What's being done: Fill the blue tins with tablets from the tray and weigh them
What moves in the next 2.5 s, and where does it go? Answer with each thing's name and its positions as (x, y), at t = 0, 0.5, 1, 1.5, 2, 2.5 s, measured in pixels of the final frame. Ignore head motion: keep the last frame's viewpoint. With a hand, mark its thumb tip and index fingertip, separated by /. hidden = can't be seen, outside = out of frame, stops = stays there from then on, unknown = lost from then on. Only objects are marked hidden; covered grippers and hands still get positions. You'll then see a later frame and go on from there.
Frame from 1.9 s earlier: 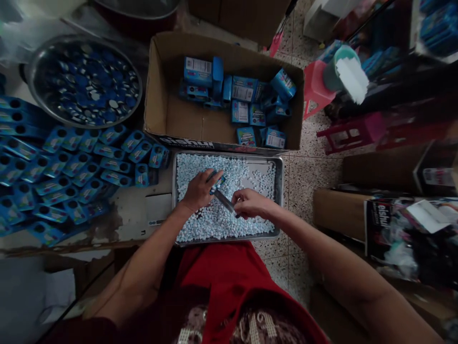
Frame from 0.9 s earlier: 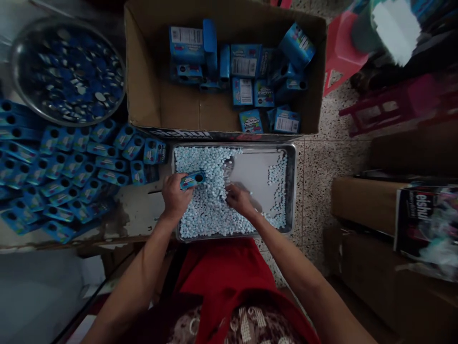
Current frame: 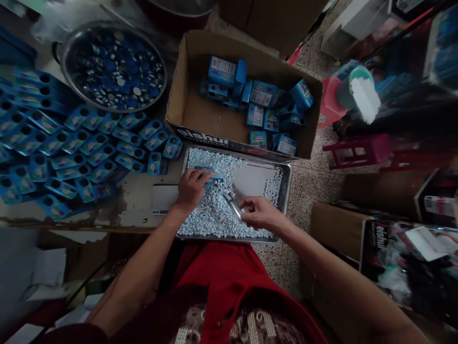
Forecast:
blue tin: (213, 179) (205, 179) (227, 179) (225, 188) (223, 193) (179, 212)
metal scoop: (234, 204) (246, 199) (244, 198) (255, 210) (255, 216) (245, 196)
left hand: (200, 182)/(212, 176) (205, 183)/(201, 175) (228, 182)/(221, 173) (221, 189)/(223, 182) (219, 196)/(221, 188) (190, 213)/(179, 203)
right hand: (244, 220)/(238, 212) (253, 218)/(250, 211) (241, 210)/(238, 202) (268, 221)/(260, 215) (274, 230)/(264, 224) (254, 206)/(250, 203)

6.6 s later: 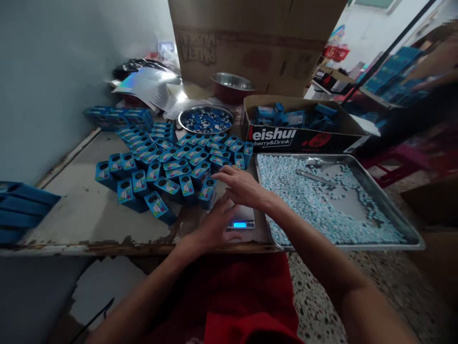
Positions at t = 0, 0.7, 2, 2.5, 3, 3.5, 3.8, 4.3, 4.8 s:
blue tin: (208, 193) (227, 188) (241, 198) stops
right hand: (230, 187)/(212, 180) (231, 190)/(229, 180) (283, 218)/(279, 213) (284, 219)/(280, 208) (281, 213)/(277, 210) (286, 203)/(285, 204) (264, 189)/(263, 190) (250, 191)/(243, 190) (277, 193)/(276, 189)

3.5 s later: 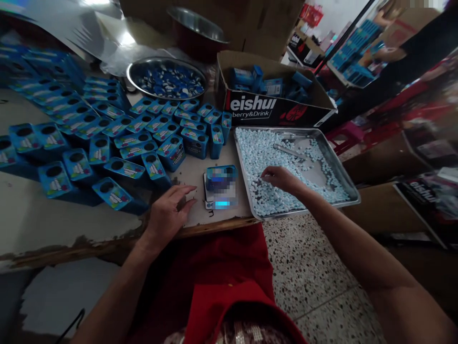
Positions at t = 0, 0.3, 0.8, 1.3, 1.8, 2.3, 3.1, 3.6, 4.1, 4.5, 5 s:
left hand: (193, 199)/(195, 188) (189, 198)/(192, 188) (186, 198)/(188, 186) (192, 190)/(193, 177) (201, 187)/(200, 172) (196, 186)/(197, 174) (194, 190)/(195, 177) (193, 185)/(196, 172) (194, 184)/(196, 171) (215, 171)/(213, 163) (225, 171)/(224, 168)
right hand: (264, 179)/(263, 179) (246, 166)/(244, 167) (231, 169)/(223, 169) (258, 169)/(257, 165) (226, 171)/(225, 169) (232, 169)/(231, 167) (263, 181)/(262, 181) (233, 170)/(227, 171) (240, 160)/(239, 160) (253, 176)/(250, 169) (251, 166)/(250, 163)

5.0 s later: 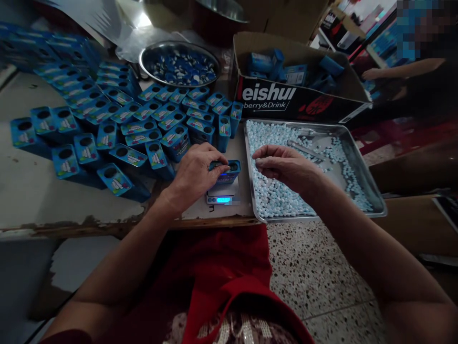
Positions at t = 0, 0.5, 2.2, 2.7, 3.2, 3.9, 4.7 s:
blue tin: (225, 172) (228, 170) (222, 173) (72, 201) (33, 198) (50, 198) outside
left hand: (228, 166)/(227, 163) (232, 163)/(231, 160) (219, 175)/(208, 152) (21, 225)/(8, 194) outside outside outside
right hand: (256, 163)/(256, 160) (239, 162)/(238, 160) (242, 167)/(240, 158) unknown

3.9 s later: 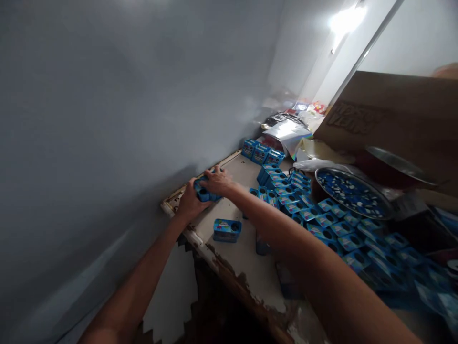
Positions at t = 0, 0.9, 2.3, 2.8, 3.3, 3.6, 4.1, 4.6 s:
blue tin: (227, 230) (173, 200) hidden hidden hidden hidden hidden hidden
left hand: (213, 201)/(200, 177) (174, 201)/(181, 195) (279, 172)/(270, 178) unknown
right hand: (198, 182)/(205, 175) (239, 202)/(226, 184) outside outside outside outside outside outside

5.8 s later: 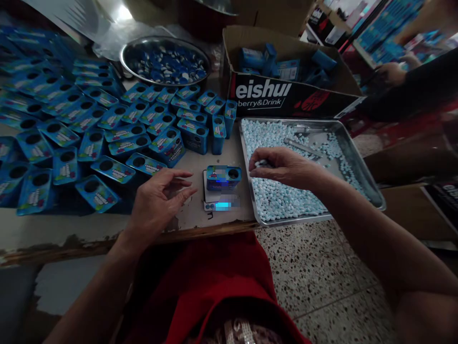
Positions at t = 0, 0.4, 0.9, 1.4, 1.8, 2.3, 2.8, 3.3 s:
left hand: (196, 189)/(192, 177) (189, 191)/(183, 174) (185, 191)/(183, 179) (186, 223)/(184, 219) (189, 221)/(189, 220) (232, 174)/(233, 167) (184, 188)/(182, 181) (185, 194)/(184, 188)
right hand: (251, 174)/(252, 173) (234, 178)/(225, 172) (273, 154)/(275, 149) (273, 160)/(274, 155) (259, 156)/(257, 157) (237, 170)/(236, 175) (236, 171)/(230, 173) (235, 173)/(223, 174)

